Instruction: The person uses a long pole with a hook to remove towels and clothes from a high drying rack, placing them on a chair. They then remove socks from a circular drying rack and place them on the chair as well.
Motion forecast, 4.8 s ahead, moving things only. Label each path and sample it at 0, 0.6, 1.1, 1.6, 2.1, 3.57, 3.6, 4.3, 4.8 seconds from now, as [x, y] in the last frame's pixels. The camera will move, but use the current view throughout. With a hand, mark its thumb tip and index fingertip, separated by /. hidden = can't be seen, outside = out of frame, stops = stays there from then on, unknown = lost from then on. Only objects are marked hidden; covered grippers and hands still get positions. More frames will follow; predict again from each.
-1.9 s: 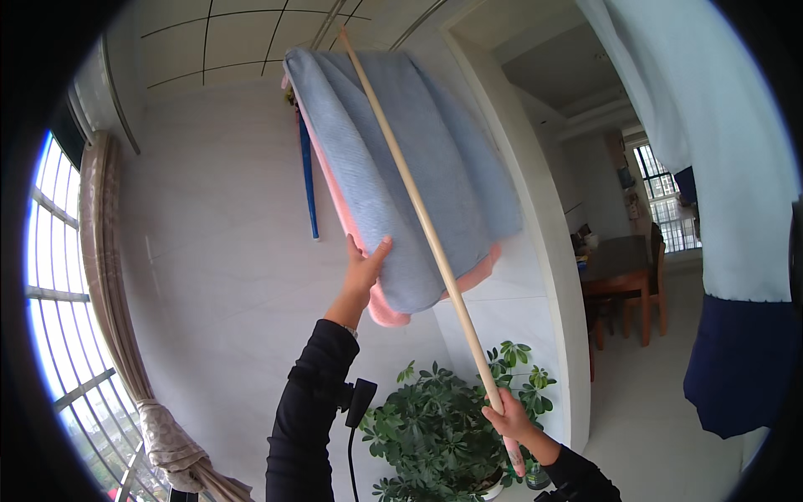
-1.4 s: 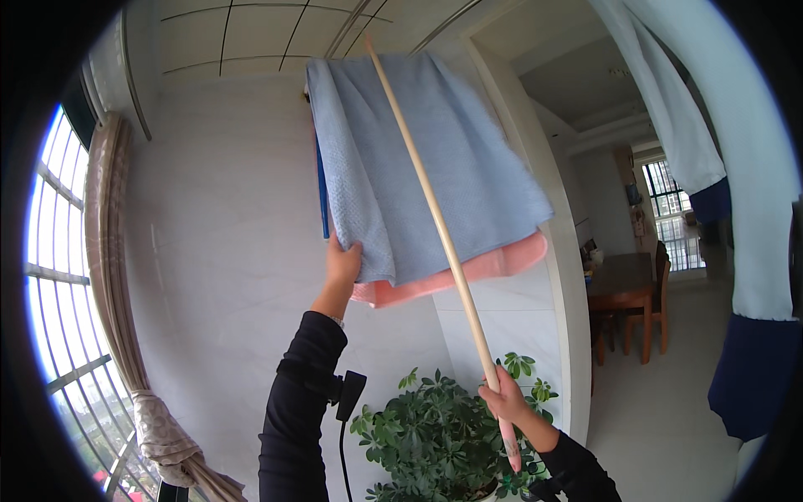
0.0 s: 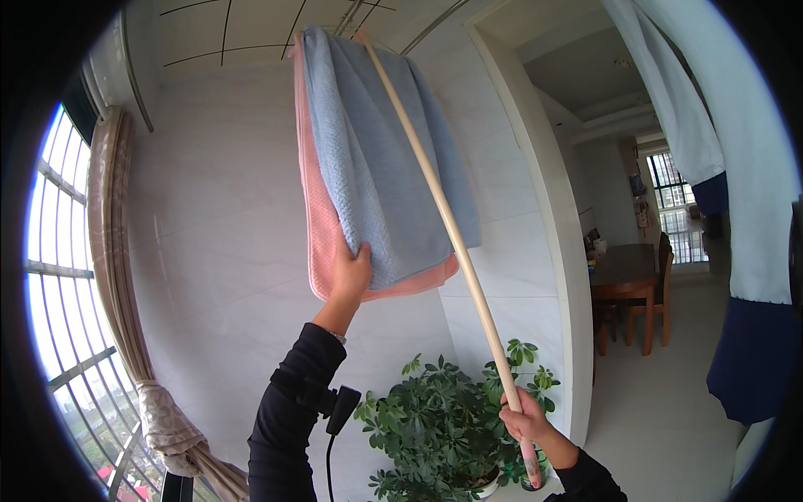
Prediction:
wooden pole with pink hook: [462, 251] [465, 252] [477, 229] [513, 308] [547, 348] [497, 240] [494, 239] [492, 234] [466, 224]
blue towel on green hanger: [389, 163] [395, 164] [404, 145] [465, 272] [503, 333] [461, 373] [460, 375] [456, 399] [439, 407]
pink towel on green hanger: [320, 213] [320, 213] [320, 213] [320, 213] [320, 213] [320, 213] [320, 213] [320, 213] [382, 159]
left hand: [365, 244]/[348, 217] [369, 244]/[355, 214] [374, 243]/[359, 218] [376, 229]/[358, 215] [430, 256]/[413, 237] [390, 294]/[398, 296] [389, 295]/[398, 297] [390, 313]/[399, 318] [370, 321]/[379, 327]
right hand: [502, 415]/[504, 403] [495, 400]/[497, 389] [496, 390]/[504, 384] [521, 379]/[527, 388] [579, 466]/[584, 470] [538, 371]/[535, 368] [533, 354]/[527, 353] [499, 262]/[498, 270] [459, 222]/[464, 236]

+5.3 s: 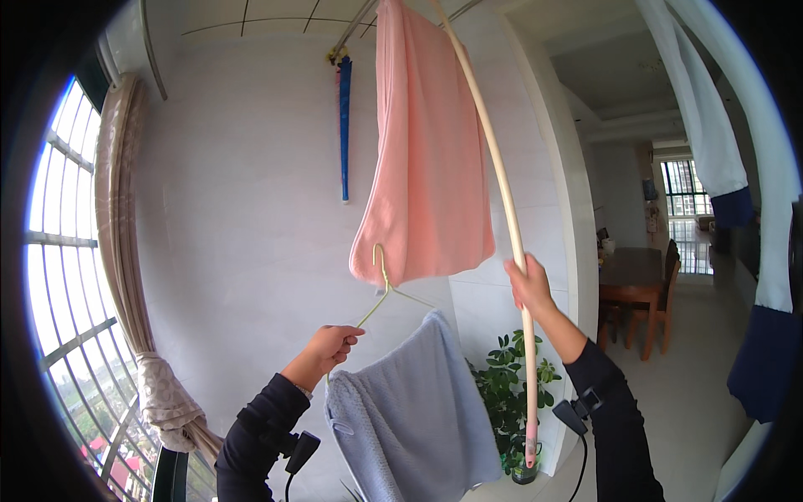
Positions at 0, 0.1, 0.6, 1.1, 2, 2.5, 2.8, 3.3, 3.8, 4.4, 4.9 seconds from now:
wooden pole with pink hook: [511, 213] [523, 220] [608, 274] [653, 335] [678, 362] [690, 368] [718, 319] [717, 285] [671, 281] [658, 281] [659, 281]
blue towel on green hanger: [412, 414] [406, 412] [407, 395] [524, 378] [582, 347] [608, 320] [637, 301] [627, 319] [569, 324] [553, 353] [577, 325]
pink towel on green hanger: [429, 151] [443, 155] [539, 224] [608, 347] [623, 372] [634, 347] [650, 324] [631, 309] [588, 348] [580, 373] [596, 368]
left hand: [356, 331]/[363, 334] [354, 329]/[362, 334] [387, 307]/[396, 310] [529, 250]/[539, 251] [614, 240]/[624, 240] [636, 260]/[637, 258] [634, 256]/[635, 253] [601, 271]/[602, 269] [556, 336]/[552, 338] [553, 376]/[545, 376] [627, 329]/[625, 331]
right hand: [507, 261]/[514, 269] [520, 292]/[527, 298] [597, 327]/[598, 340] [646, 444]/[648, 454] [654, 469]/[653, 478] [690, 450]/[693, 453] [717, 397]/[718, 400] [705, 353]/[706, 355] [676, 332]/[679, 332] [660, 337]/[663, 336] [664, 350]/[668, 350]

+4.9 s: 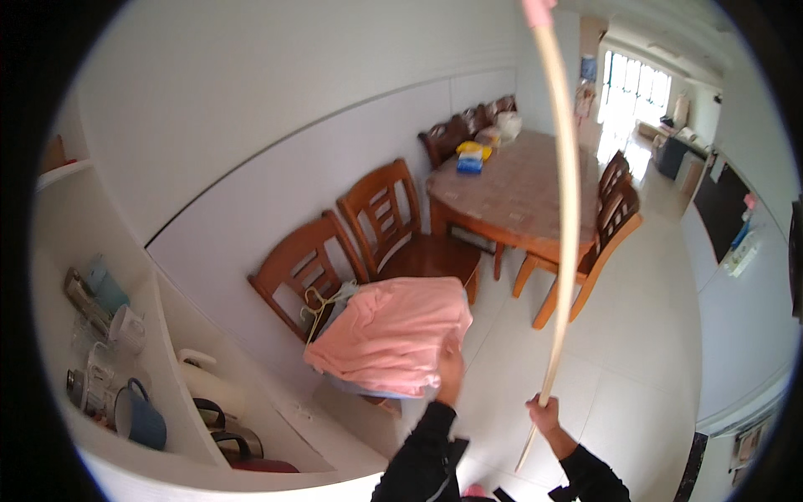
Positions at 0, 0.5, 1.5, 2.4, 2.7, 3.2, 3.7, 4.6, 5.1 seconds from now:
wooden pole with pink hook: [570, 245] [574, 304] hidden hidden hidden hidden hidden hidden hidden
left hand: [454, 336]/[453, 332] outside unknown
right hand: [525, 402]/[532, 409] outside outside unknown

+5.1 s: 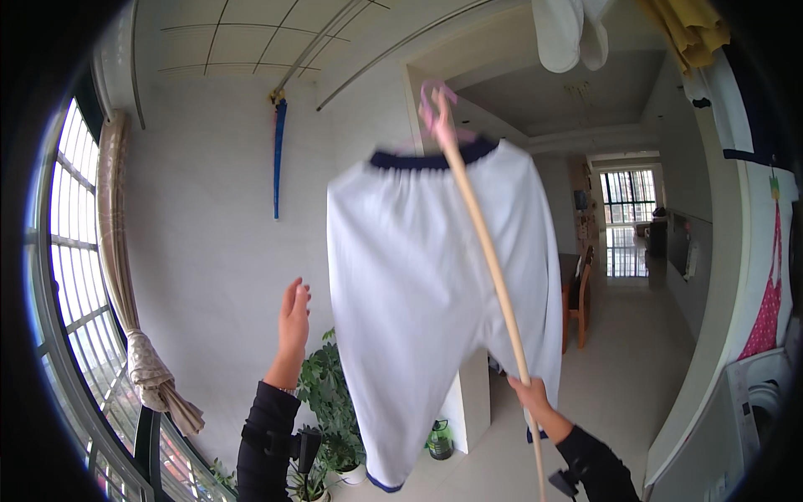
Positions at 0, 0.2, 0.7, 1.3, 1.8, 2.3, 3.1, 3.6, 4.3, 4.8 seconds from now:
wooden pole with pink hook: [501, 289] [472, 343] [502, 375] [567, 248] [551, 279] [534, 316] [473, 282] [689, 196] [712, 177] [697, 155]
white pants with navy trim on pink hanger: [439, 270] [429, 350] [442, 368] [475, 409] [469, 428] [475, 413] [516, 380] [529, 415] [504, 438] [505, 445]
white cloth on pink hanger: [571, 31] [571, 31] [571, 31] [571, 31] [571, 31] [571, 31] [571, 31] [571, 31] [589, 1] outside
left hand: [304, 290]/[301, 281] [344, 278]/[338, 264] [395, 291]/[389, 298] [428, 345]/[426, 353] [426, 397]/[429, 397] [420, 392]/[424, 385] [507, 317]/[516, 319] [517, 361]/[526, 356] [513, 382]/[517, 373] [508, 383]/[505, 378]
right hand: [510, 377]/[517, 390] [529, 438]/[532, 440] [559, 468]/[563, 469] [539, 354]/[546, 365] [528, 392]/[537, 384] [535, 418]/[544, 410] [554, 487]/[555, 483] [682, 367]/[698, 340] [700, 378]/[727, 340] [710, 298]/[727, 263]

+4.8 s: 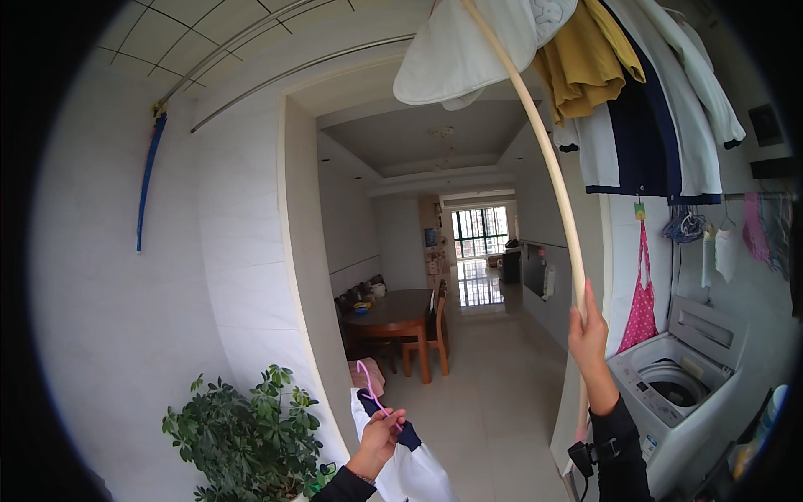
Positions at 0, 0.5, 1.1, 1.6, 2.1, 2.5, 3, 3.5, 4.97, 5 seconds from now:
wooden pole with pink hook: [561, 195] [561, 199] [548, 206] [525, 327] [416, 358] [481, 435] [464, 396] [458, 371] [407, 332] [406, 330]
white pants with navy trim on pink hanger: [412, 471] [430, 462] [414, 461] [399, 447] [428, 414] [433, 383] [424, 350] [401, 336] [342, 360] [342, 360]
white cloth on pink hanger: [470, 50] [483, 57] [485, 53] [533, 338] [478, 372] [453, 382] [452, 357] [420, 345] hidden hidden
left hand: [394, 414]/[390, 409] [397, 414]/[392, 411] [367, 398]/[380, 400] [357, 360]/[379, 359] [379, 334]/[390, 327] [382, 330]/[388, 327] [392, 319]/[384, 313] [370, 312]/[369, 311] [347, 360]/[346, 362] [354, 356]/[353, 358]
right hand: [578, 308]/[591, 278] [575, 306]/[587, 280] [550, 332]/[549, 328] [529, 438]/[530, 441] [504, 477]/[512, 483] [502, 458]/[510, 464] [497, 436]/[504, 435] [479, 406]/[485, 404] [405, 360]/[409, 358] [404, 359]/[408, 357]

